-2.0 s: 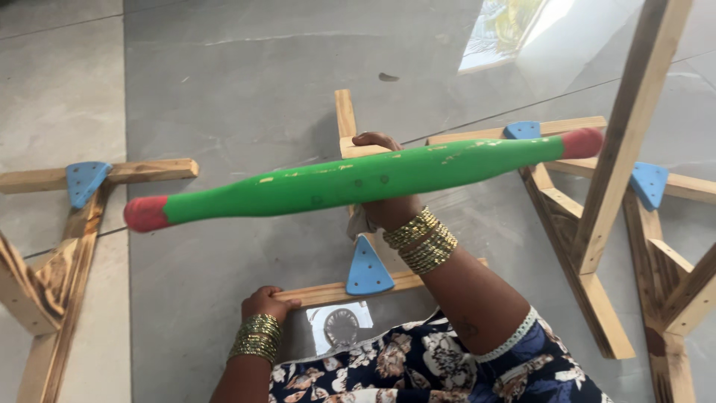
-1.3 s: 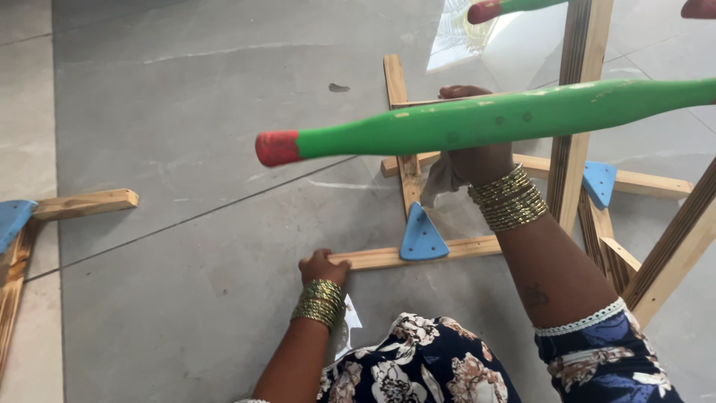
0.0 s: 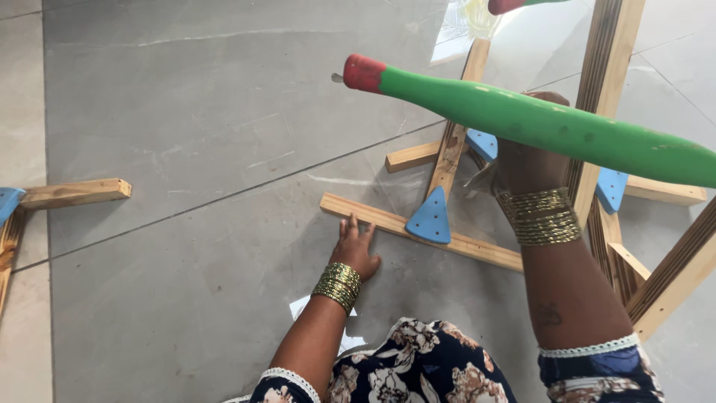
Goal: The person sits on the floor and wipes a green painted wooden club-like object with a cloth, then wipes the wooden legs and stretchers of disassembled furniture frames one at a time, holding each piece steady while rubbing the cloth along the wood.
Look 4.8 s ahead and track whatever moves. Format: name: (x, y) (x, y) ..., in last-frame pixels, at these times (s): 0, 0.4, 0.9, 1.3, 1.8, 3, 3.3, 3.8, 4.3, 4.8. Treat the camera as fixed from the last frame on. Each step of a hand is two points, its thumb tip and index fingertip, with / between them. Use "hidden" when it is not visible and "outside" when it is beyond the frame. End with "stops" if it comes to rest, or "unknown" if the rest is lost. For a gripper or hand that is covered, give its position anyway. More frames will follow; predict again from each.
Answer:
wooden walker frame with green handle: (451, 148) (451, 153) (456, 160) (453, 155) (447, 151) (461, 144) (451, 138) (448, 141) (426, 206) (426, 206)
grey wiping cloth: (483, 179) (469, 205) (471, 303) (463, 293) (466, 287) (459, 281) (452, 272) (446, 274) (431, 271) (226, 371)
left hand: (378, 259)/(370, 223) (363, 223)/(334, 182) (338, 99)/(314, 56) (350, 75)/(328, 50) (373, 71)/(361, 50) (409, 96)/(377, 58) (420, 102)/(393, 67) (427, 104)/(407, 71) (313, 245)/(306, 216) (69, 401)/(44, 397)
right hand: (495, 112)/(514, 104) (491, 158)/(528, 137) (492, 288)/(529, 263) (498, 262)/(527, 254) (503, 252)/(528, 247) (473, 243)/(489, 229) (446, 233)/(453, 192) (454, 237)/(455, 199) (425, 239)/(433, 211) (194, 353)/(185, 328)

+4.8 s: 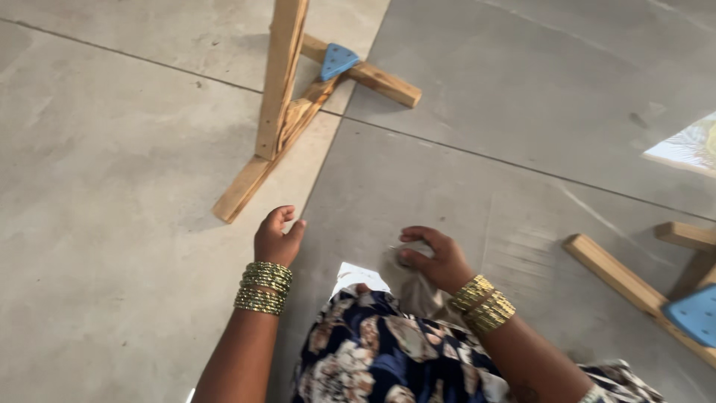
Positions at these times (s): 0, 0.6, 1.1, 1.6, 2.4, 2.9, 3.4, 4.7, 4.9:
wooden walker frame with green handle: (282, 95) (284, 111) (312, 116) (421, 125) (561, 163) (575, 156) (582, 153) (573, 158) (571, 157)
grey wiping cloth: (414, 285) (365, 273) (378, 246) (405, 203) (528, 237) (574, 178) (521, 201) (483, 242) (503, 222)
left hand: (304, 220)/(292, 205) (260, 214)/(236, 197) (292, 244)/(274, 228) (340, 269)/(330, 245) (438, 309)/(433, 272) (511, 326)/(488, 278) (489, 276)/(472, 253) (475, 273)/(454, 254) (466, 293)/(446, 276)
right hand: (403, 255)/(404, 233) (349, 240)/(349, 228) (358, 199)/(360, 186) (413, 150)/(419, 133) (545, 188)/(555, 171) (592, 135)/(611, 116) (490, 225)/(498, 201) (475, 274)/(459, 254) (511, 244)/(492, 229)

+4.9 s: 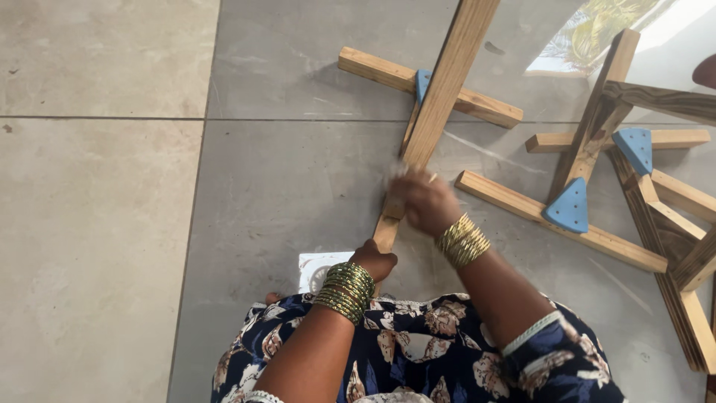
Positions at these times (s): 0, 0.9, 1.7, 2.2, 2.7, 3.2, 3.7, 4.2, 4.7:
wooden walker frame with green handle: (439, 101) (428, 120) (425, 122) (425, 123) (425, 126) (424, 125) (424, 125) (427, 124) (430, 124)
grey wiping cloth: (398, 181) (382, 237) (373, 270) (376, 253) (411, 263) (374, 272) (389, 221) (403, 243) (383, 229)
left hand: (390, 257)/(370, 246) (366, 204)/(364, 217) (374, 205)/(368, 222) (377, 205)/(370, 222) (381, 210)/(378, 229) (380, 211)/(376, 232) (379, 212)/(376, 236) (386, 208)/(380, 215) (384, 234)/(370, 229)
right hand: (411, 200)/(390, 191) (388, 264)/(366, 245) (388, 293)/(367, 277) (369, 287)/(364, 259) (415, 273)/(409, 270) (386, 314)/(361, 294) (384, 257)/(372, 224) (415, 245)/(407, 221) (390, 245)/(377, 225)

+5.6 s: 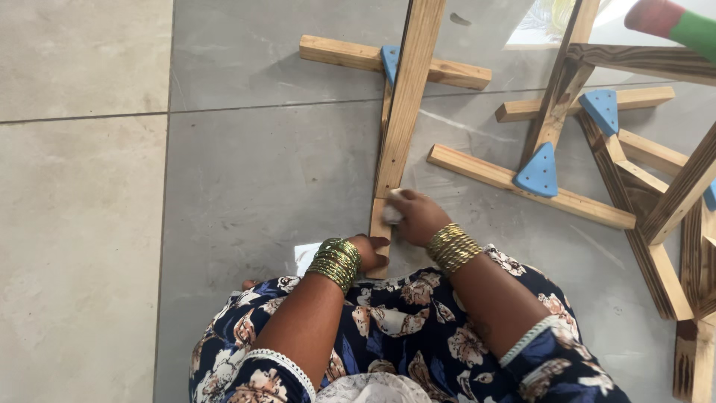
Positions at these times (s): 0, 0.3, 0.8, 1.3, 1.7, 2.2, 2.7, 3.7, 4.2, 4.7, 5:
wooden walker frame with green handle: (408, 95) (407, 93) (407, 96) (408, 95) (413, 88) stops
grey wiping cloth: (392, 209) (378, 213) (380, 214) (403, 154) (387, 175) outside (381, 146) (400, 50) (383, 138) (387, 136) (362, 185)
left hand: (387, 263)/(389, 242) (384, 263)/(384, 245) (379, 254)/(375, 239) (383, 254)/(377, 230) (388, 257)/(378, 231) (400, 274)/(379, 241) (401, 274)/(380, 237) (404, 273)/(382, 237) (403, 271)/(382, 236) (403, 270)/(383, 236) (401, 266)/(385, 243)
right hand: (398, 227)/(387, 199) (376, 234)/(370, 207) (385, 229)/(371, 204) (407, 184)/(403, 151) (378, 205)/(365, 187) outside (407, 186)/(384, 175) (406, 99)/(400, 79) (403, 134)/(391, 117) (389, 175)/(374, 157) (377, 211)/(364, 199)

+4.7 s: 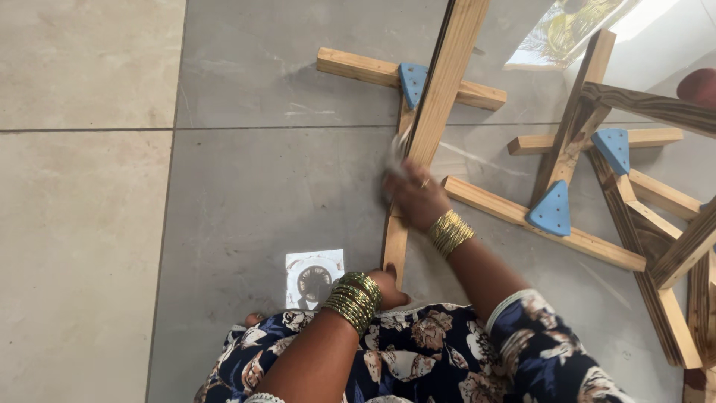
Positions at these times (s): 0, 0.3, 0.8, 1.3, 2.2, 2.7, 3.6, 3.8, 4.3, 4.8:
wooden walker frame with green handle: (433, 118) (433, 117) (442, 124) (438, 121) (424, 132) (420, 134) (422, 129) (422, 130) (426, 126) (427, 124)
grey wiping cloth: (397, 162) (370, 211) (382, 212) (409, 221) (414, 231) (389, 228) (389, 248) (394, 251) (394, 275) (378, 235)
left hand: (409, 301)/(388, 262) (407, 297)/(390, 271) (416, 306)/(416, 262) (422, 299)/(412, 265) (409, 250)/(405, 229) (391, 248)/(377, 222) (385, 272)/(379, 255) (382, 273)/(377, 258) (381, 272)/(375, 258) (380, 268)/(373, 254)
right hand: (398, 201)/(384, 183) (384, 238)/(371, 226) (404, 234)/(397, 222) (444, 219)/(441, 206) (414, 250)/(412, 209) (390, 258)/(388, 213) (394, 257)/(384, 238) (401, 258)/(388, 243) (403, 282)/(387, 267) (384, 253)/(371, 235)

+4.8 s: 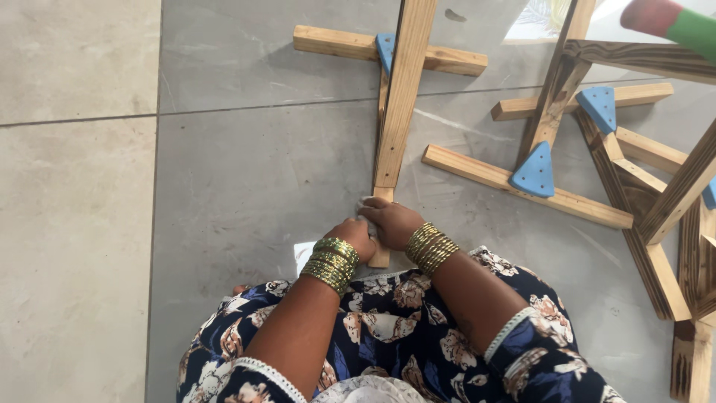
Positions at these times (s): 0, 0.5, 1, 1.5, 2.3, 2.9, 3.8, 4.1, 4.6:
wooden walker frame with green handle: (403, 92) (404, 88) (402, 95) (398, 100) (412, 68) (414, 68) (404, 51) (395, 58) (398, 68)
grey wiping cloth: (366, 209) (379, 194) (370, 228) (379, 259) (382, 152) outside (383, 162) (375, 172) outside
left hand: (369, 241)/(363, 228) (367, 240)/(361, 216) (361, 234)/(355, 215) (364, 236)/(358, 219) (400, 275)/(391, 239) (411, 282)/(392, 239) (396, 275)/(381, 239) (395, 283)/(378, 252) (401, 272)/(385, 257)
right hand: (373, 227)/(359, 209) (394, 213)/(378, 185) (380, 255)/(366, 236) (395, 275)/(371, 256) (390, 179)/(377, 170) outside (381, 175)/(387, 147) (380, 191)/(377, 168) outside

